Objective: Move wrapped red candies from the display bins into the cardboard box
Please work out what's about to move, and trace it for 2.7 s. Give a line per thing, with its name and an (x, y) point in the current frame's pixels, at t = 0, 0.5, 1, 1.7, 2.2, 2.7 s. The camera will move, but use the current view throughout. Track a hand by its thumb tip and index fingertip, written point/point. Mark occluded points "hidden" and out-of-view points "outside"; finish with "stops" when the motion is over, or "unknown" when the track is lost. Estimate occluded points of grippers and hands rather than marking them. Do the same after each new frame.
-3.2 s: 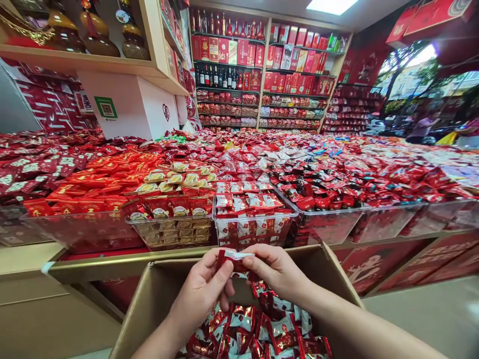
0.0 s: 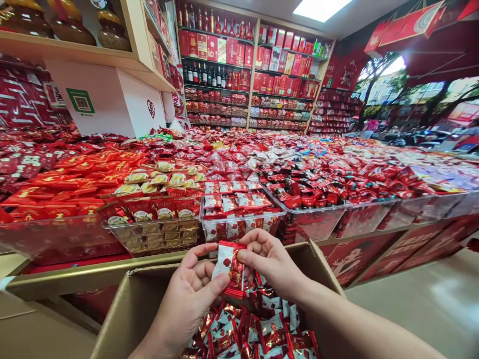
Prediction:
red and white wrapped candy: (231, 268) (222, 238) (234, 204) hidden hidden hidden
left hand: (230, 274)/(216, 248) (200, 263)/(193, 244) (206, 262)/(204, 252) (215, 272)/(218, 266) (220, 339)/(225, 337) unknown
right hand: (239, 253)/(242, 246) (237, 259)/(230, 263) (236, 197)/(233, 200) (240, 205)/(234, 200) (232, 234)/(230, 235) (246, 347)/(243, 331)

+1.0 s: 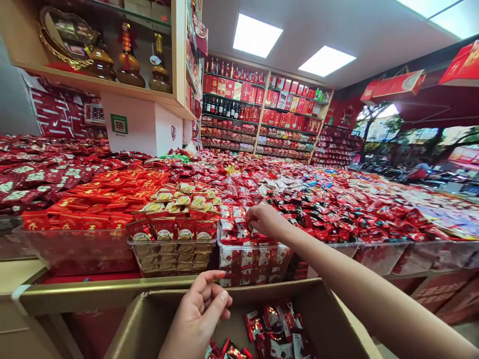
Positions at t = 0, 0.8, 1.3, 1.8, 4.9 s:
left hand: (228, 287)/(224, 276) (234, 299)/(235, 293) outside unknown
right hand: (252, 222)/(249, 224) (256, 230)/(249, 224) (254, 259)/(251, 261) outside unknown

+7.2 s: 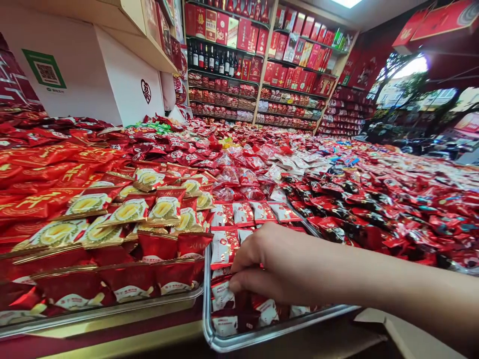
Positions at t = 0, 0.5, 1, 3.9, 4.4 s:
red and white wrapped candy: (223, 293) (224, 298) (230, 315) hidden hidden
right hand: (238, 289)/(251, 299) (237, 307)/(241, 310) (247, 312)/(264, 324) (282, 327)/(268, 332) outside

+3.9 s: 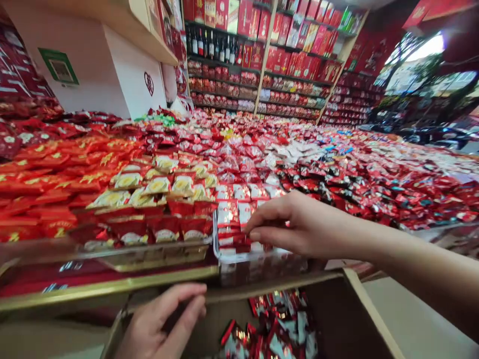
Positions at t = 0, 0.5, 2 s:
left hand: (200, 301)/(202, 288) (204, 298)/(208, 289) outside
right hand: (259, 236)/(252, 243) outside (298, 341)/(289, 337)

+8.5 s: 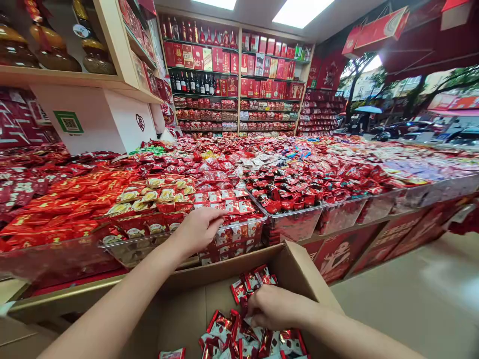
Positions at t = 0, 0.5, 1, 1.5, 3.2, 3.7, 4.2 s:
red and white wrapped candy: hidden hidden hidden (242, 299) (232, 203) (234, 213) (236, 221)
left hand: (223, 219)/(231, 216) (205, 336)/(208, 328) outside (240, 296)/(238, 302) unknown
right hand: (256, 325)/(250, 320) (263, 319)/(262, 315) (270, 328)/(269, 320) (244, 284)/(248, 301) (243, 201)/(234, 201) (239, 210)/(237, 214) (240, 213)/(244, 219)

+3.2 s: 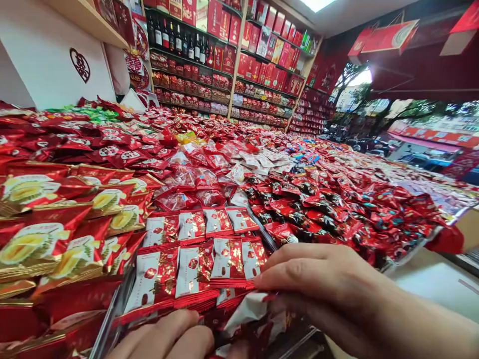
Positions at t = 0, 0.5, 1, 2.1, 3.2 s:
red and white wrapped candy: (248, 310) (243, 320) (248, 341) hidden hidden
right hand: (281, 305)/(255, 306) (258, 311)/(252, 323) (259, 320)/(266, 328) outside unknown

